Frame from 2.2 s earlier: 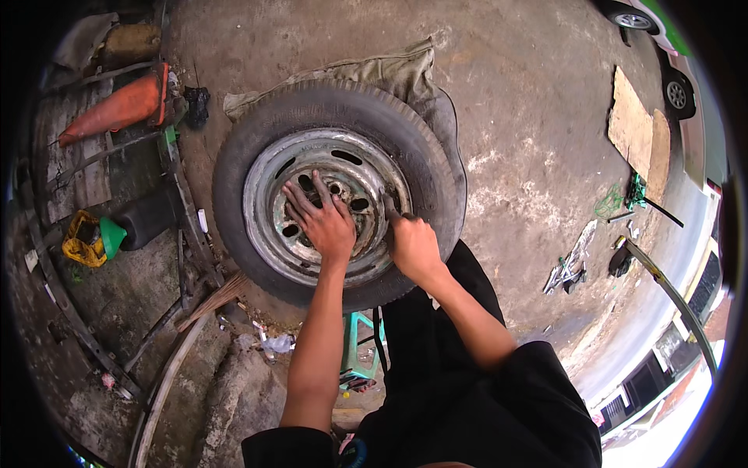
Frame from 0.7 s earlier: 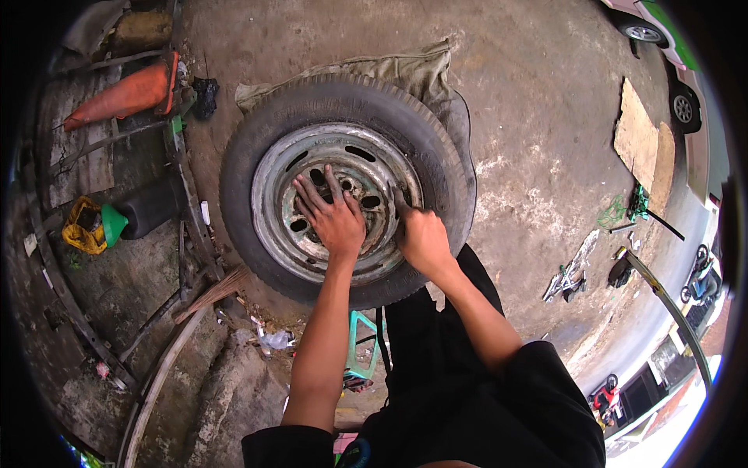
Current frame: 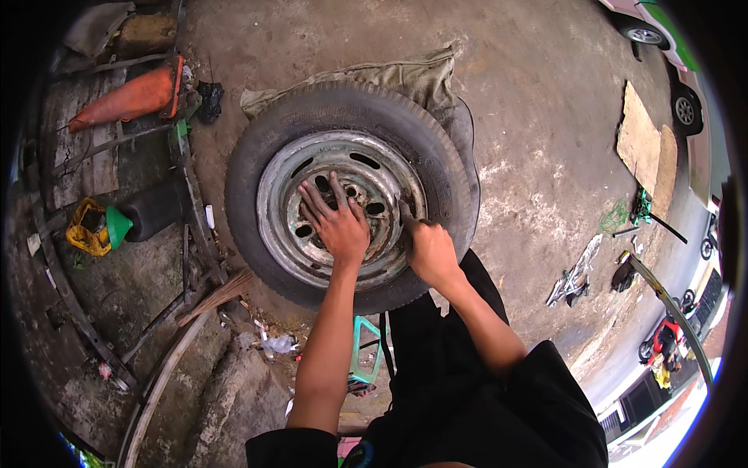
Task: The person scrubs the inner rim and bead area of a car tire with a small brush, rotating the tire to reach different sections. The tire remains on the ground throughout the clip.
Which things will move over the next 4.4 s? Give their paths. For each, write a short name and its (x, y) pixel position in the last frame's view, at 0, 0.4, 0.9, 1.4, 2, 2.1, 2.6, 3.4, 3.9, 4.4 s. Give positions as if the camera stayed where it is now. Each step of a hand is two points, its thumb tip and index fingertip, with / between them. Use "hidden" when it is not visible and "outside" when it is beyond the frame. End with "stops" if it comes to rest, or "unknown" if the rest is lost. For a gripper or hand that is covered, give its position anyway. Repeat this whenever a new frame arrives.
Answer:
right hand: (413, 229)/(407, 213) (412, 233)/(405, 214) (412, 236)/(406, 218) (416, 255)/(410, 223) (407, 240)/(405, 221) (408, 242)/(406, 221) (411, 242)/(407, 199) (410, 251)/(406, 222) (416, 237)/(410, 215) (412, 239)/(407, 218)

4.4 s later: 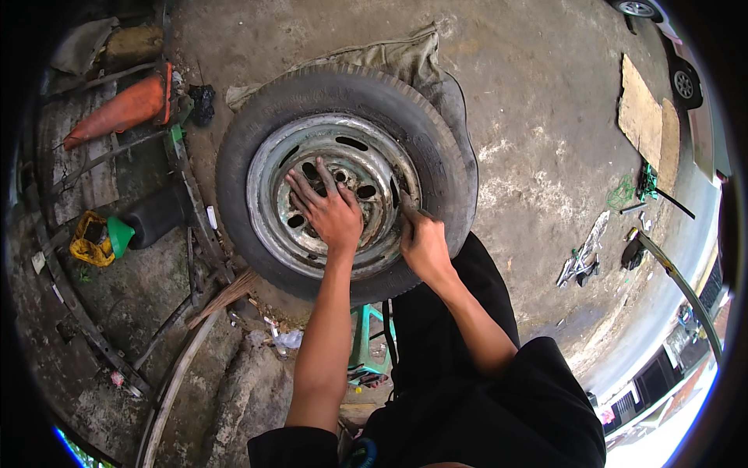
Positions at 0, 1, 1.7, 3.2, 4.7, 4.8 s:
right hand: (408, 222)/(402, 201) (404, 221)/(401, 194) (405, 221)/(401, 191) (405, 219)/(401, 195) (408, 212)/(402, 197) (407, 207)/(401, 193)

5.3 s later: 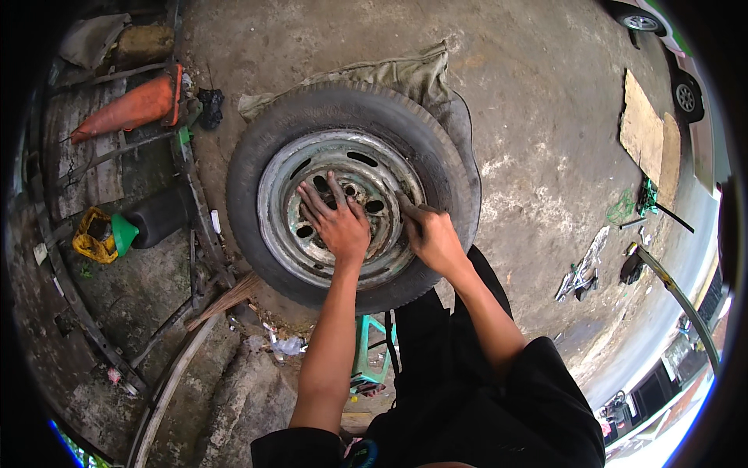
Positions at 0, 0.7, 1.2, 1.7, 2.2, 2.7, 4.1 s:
small scrubbing brush: (401, 199) (406, 207) (422, 219) (428, 193) (424, 193) (404, 206) (407, 234)
left hand: (348, 197)/(328, 172) (348, 197)/(329, 172) (350, 190)/(332, 165) (376, 232)/(351, 220) (418, 239)/(405, 236) (412, 240)/(408, 230) (402, 253)/(403, 285)
right hand: (409, 220)/(402, 202) (416, 227)/(408, 206) (437, 234)/(427, 217) (430, 198)/(426, 184) (438, 195)/(430, 181) (408, 213)/(392, 208) (418, 220)/(397, 236)

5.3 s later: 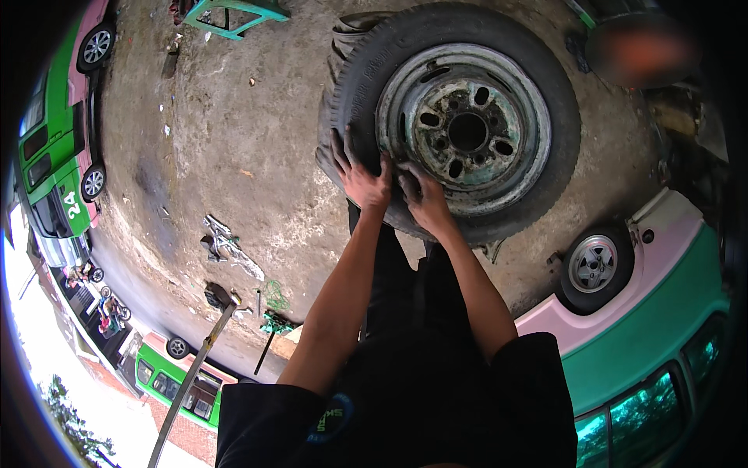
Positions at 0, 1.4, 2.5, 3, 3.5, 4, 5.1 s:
left hand: (392, 151)/(347, 125) (390, 152)/(346, 128) (375, 157)/(345, 127) stops

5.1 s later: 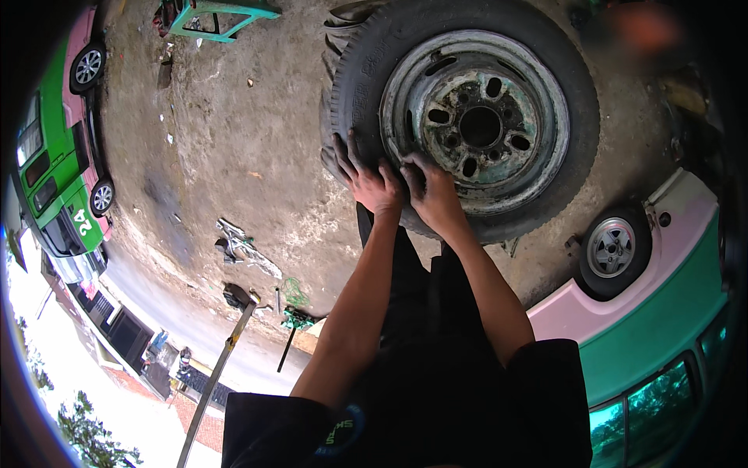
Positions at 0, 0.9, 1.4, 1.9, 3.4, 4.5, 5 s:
left hand: (386, 157)/(349, 130) (384, 158)/(348, 129) (385, 153)/(348, 129) (380, 156)/(344, 130) (339, 144)/(339, 154) stops

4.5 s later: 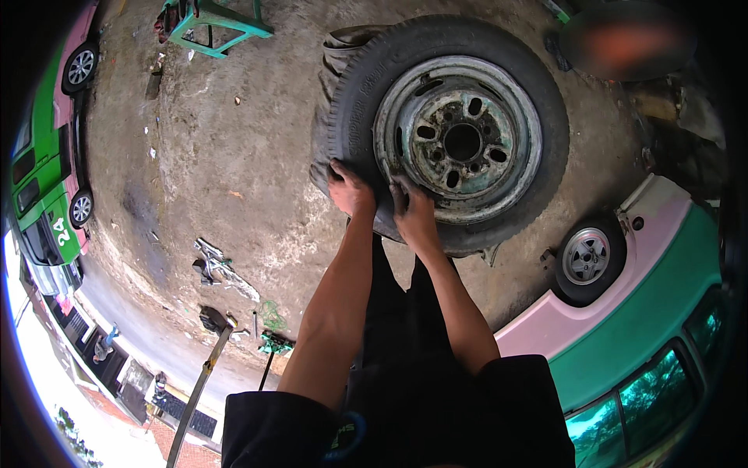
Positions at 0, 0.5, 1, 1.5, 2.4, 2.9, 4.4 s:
small scrubbing brush: (394, 177) (390, 176) (390, 177) (391, 167) (392, 174) (391, 168) (385, 161)
left hand: (333, 157)/(331, 168) (333, 158)/(332, 168) (333, 158)/(330, 172) (333, 158)/(330, 167) (329, 159)/(328, 174) (324, 159)/(322, 167) (364, 146)/(322, 105)
right hand: (396, 184)/(393, 174) (390, 187)/(391, 177) (388, 186)/(391, 176) (388, 184)/(392, 167) (394, 180)/(395, 166) (390, 181)/(392, 167) (381, 182)/(385, 163)

